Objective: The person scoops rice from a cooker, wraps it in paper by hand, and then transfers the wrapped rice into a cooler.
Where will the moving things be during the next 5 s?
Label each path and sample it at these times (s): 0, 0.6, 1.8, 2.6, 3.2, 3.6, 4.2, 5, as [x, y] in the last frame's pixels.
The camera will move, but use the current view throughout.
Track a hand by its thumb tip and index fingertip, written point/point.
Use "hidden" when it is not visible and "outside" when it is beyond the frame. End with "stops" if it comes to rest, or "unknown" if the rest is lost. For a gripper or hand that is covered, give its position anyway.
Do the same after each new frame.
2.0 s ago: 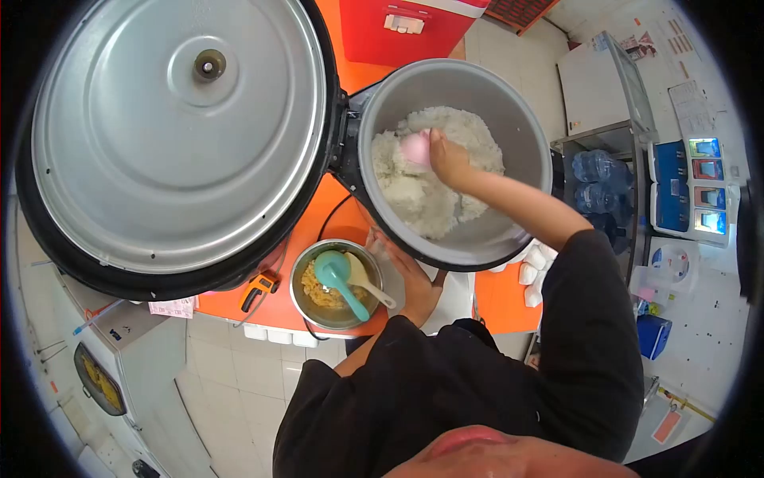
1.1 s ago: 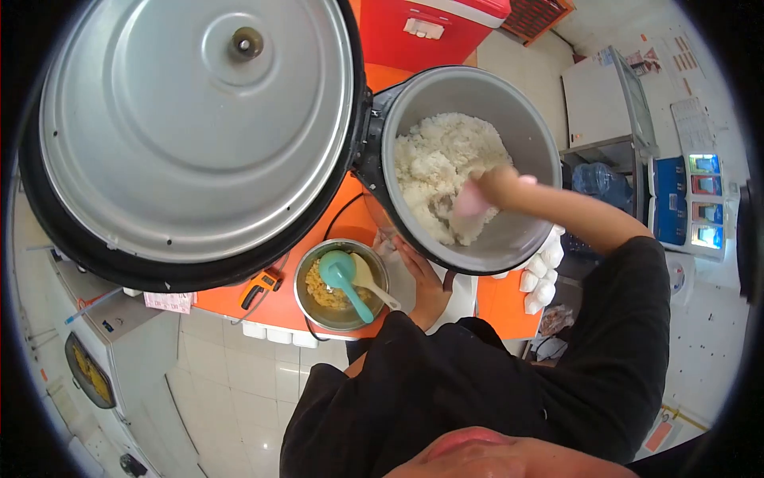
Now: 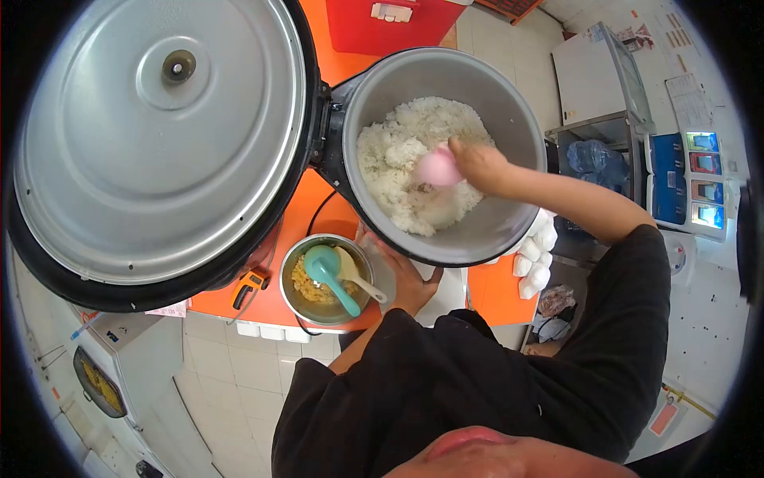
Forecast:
pink rice scoop: [439, 167] [430, 218] [421, 282] [478, 282] [497, 276] stops
white paper wrapper with rice portion: [449, 293] [449, 293] [449, 293] [449, 293] [449, 293] [445, 324] [450, 327] [448, 321]
left hand: [439, 262]/[380, 238] [444, 262]/[381, 239] [405, 324]/[387, 293] [407, 336]/[410, 318] [404, 327]/[406, 326] [420, 331]/[414, 326] [403, 332]/[404, 329] [412, 332]/[406, 331]
right hand: [465, 164]/[459, 144] [467, 225]/[448, 207] [429, 301]/[429, 282] [473, 301]/[496, 290] [430, 326]/[429, 315] [434, 312]/[434, 307] [451, 324]/[452, 317] [435, 316]/[436, 309]

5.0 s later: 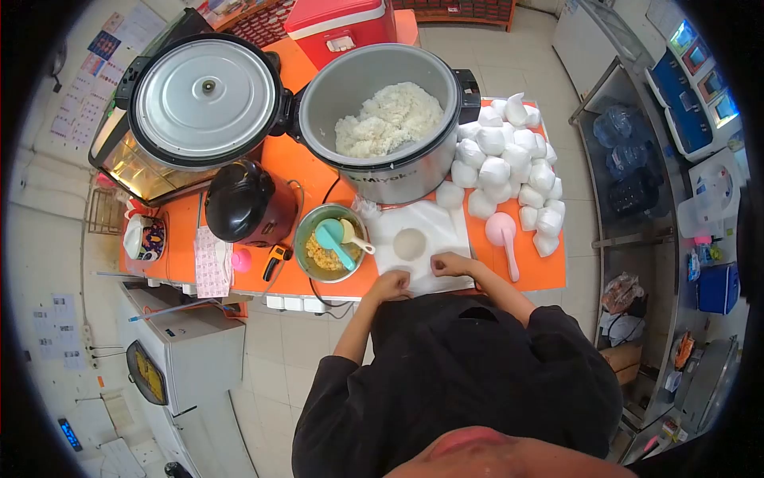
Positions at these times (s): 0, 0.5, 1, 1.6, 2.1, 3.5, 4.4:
white paper wrapper with rice portion: [413, 245] [415, 247] [422, 252] [417, 250] [424, 262] [421, 263] [418, 249]
left hand: [408, 287]/[400, 284] [390, 283]/[390, 285] [385, 249]/[384, 252] [427, 276]/[415, 249] [429, 279]/[420, 263] [400, 260]/[399, 255] [434, 260]/[416, 231]
right hand: [433, 272]/[435, 267] [456, 270]/[456, 268] [447, 236]/[448, 239] [428, 224]/[423, 214] [415, 257]/[409, 250] [432, 260]/[428, 252] [422, 220]/[417, 225]

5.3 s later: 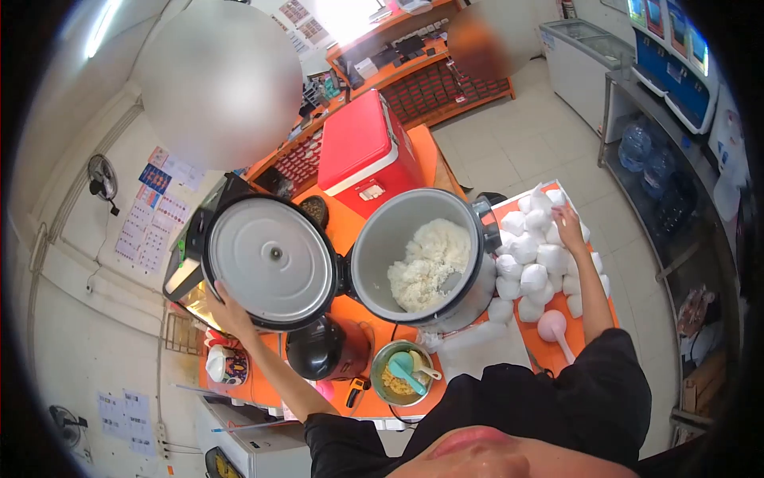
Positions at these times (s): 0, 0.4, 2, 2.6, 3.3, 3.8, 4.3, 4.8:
large round rice cooker lid: [270, 261] [382, 271] hidden [414, 242] [395, 256] stops
red cooler lid with white underside: [355, 137] [355, 137] [355, 137] [355, 137] [352, 132] [301, 183] [295, 155] [295, 155]
white wrapped rice ball: hidden hidden hidden hidden hidden [368, 126] [377, 138] [384, 149]
left hand: [216, 280]/[206, 279] [435, 258]/[442, 226] [529, 134]/[503, 149] [482, 175]/[486, 185] [381, 124]/[364, 114] [245, 160]/[236, 168] [388, 154]/[388, 153] [404, 167]/[402, 167]
right hand: [552, 210]/[553, 208] [604, 347]/[598, 349] [706, 308]/[704, 313] [601, 118]/[603, 121] [467, 83]/[468, 87] [353, 94]/[354, 97] [387, 153]/[383, 160] [389, 146]/[383, 153]

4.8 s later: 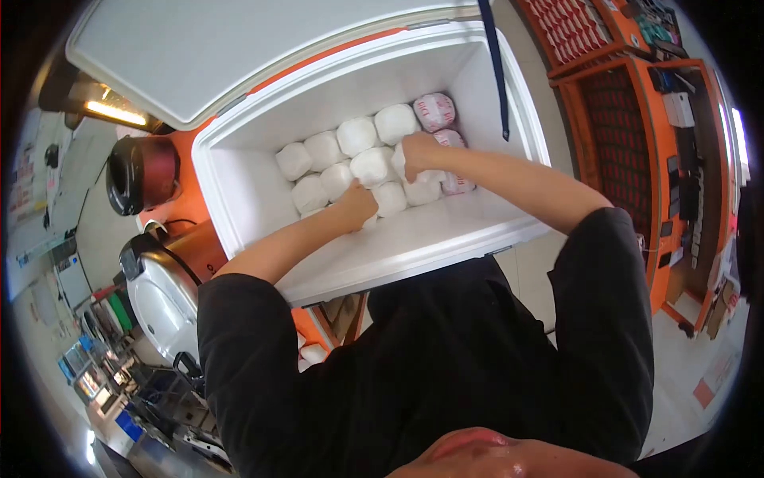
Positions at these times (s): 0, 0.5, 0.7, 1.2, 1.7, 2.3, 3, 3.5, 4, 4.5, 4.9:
white wrapped rice ball: [412, 164] [552, 178] [498, 190] [495, 197] stops
pair of white wrapped rice balls: [380, 179] [385, 180] [381, 184] [388, 185] [407, 181] [556, 132] [481, 137] stops
pair of white wrapped rice balls: [339, 183] [339, 183] [339, 183] [339, 183] hidden hidden [375, 176] [408, 170] [588, 75] [433, 67] [445, 67]
pair of white wrapped rice balls: [357, 135] [357, 135] [357, 135] [357, 135] [357, 135] [357, 135] [357, 135] [357, 135] [357, 135] [362, 142] [365, 148]
left hand: [355, 214]/[365, 202] [402, 209]/[386, 187] [400, 210]/[373, 186] [419, 185]/[398, 187] [441, 187]/[416, 168] [441, 168]/[446, 133] [381, 166]/[405, 152] [402, 191]/[410, 142] [436, 128]/[463, 107] [364, 145]/[381, 114] [371, 156]/[370, 114]
right hand: [411, 180]/[411, 153] [550, 187]/[552, 170] [503, 190]/[507, 176] [541, 194]/[538, 185] [608, 161]/[603, 145] [572, 124]/[556, 110] [488, 106]/[488, 99] [581, 105]/[577, 92] [585, 86]/[574, 60] [446, 73]/[436, 58] [528, 100]/[521, 95]

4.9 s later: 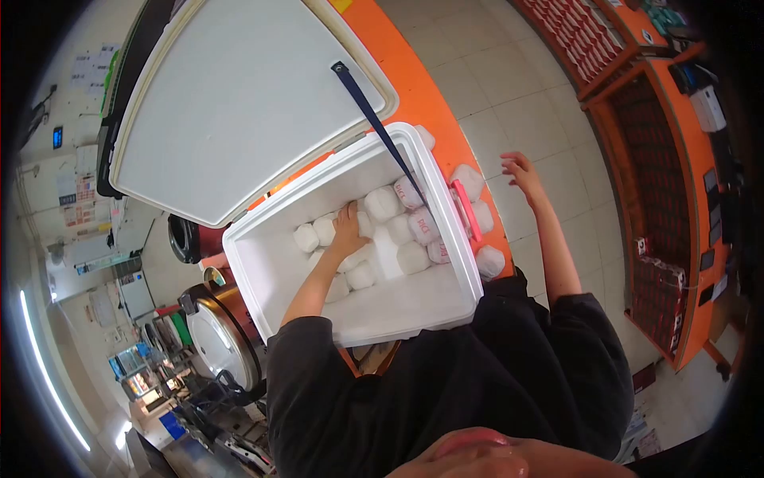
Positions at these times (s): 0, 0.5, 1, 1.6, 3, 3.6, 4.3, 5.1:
pair of white wrapped rice balls: [358, 227] [359, 227] [372, 238] [384, 257] [434, 131] stops
pair of white wrapped rice balls: [383, 203] [383, 203] [383, 203] [383, 203] [383, 203] [386, 209] [476, 184] [400, 107]
left hand: [363, 233]/[358, 198] [365, 239]/[358, 199] [389, 255]/[370, 215] [393, 274]/[388, 238] [368, 221]/[350, 217] [395, 209]/[390, 189] [385, 259]/[318, 212] [391, 257]/[389, 230]
right hand: [507, 160]/[502, 154] [553, 242]/[550, 236] [546, 252]/[543, 246] [540, 258]/[533, 251] [432, 128]/[436, 107] [533, 198]/[525, 190] [487, 246]/[496, 144] [441, 94]/[436, 87]

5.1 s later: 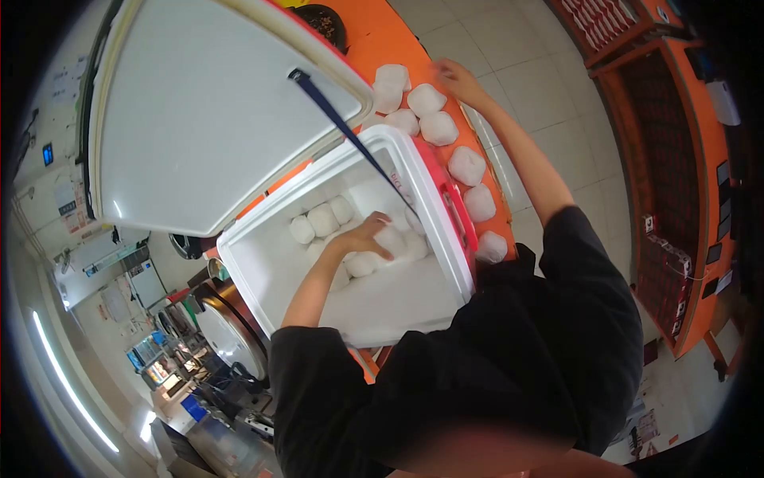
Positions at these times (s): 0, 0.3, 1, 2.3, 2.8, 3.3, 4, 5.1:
pair of white wrapped rice balls: [392, 243] [409, 253] [501, 170] [389, 56] [389, 56] [389, 56] [389, 56] hidden
pair of white wrapped rice balls: [357, 262] [357, 262] hidden [346, 251] [519, 283] [493, 209] hidden hidden
pair of white wrapped rice balls: [331, 297] [331, 297] [331, 297] [331, 297] [331, 297] [340, 259] [324, 267] [327, 264]
left hand: [388, 251]/[386, 219] [407, 275]/[419, 242] [492, 250]/[461, 198] [347, 269]/[350, 236] [398, 310]/[405, 262] [350, 268]/[368, 252] [318, 273]/[314, 241] [331, 273]/[343, 263]
right hand: [435, 73]/[430, 64] [526, 154]/[518, 150] [511, 244]/[515, 147] [573, 232]/[566, 207] [518, 345]/[533, 281] [508, 202]/[498, 187] [393, 95]/[392, 84] [463, 181]/[470, 159]

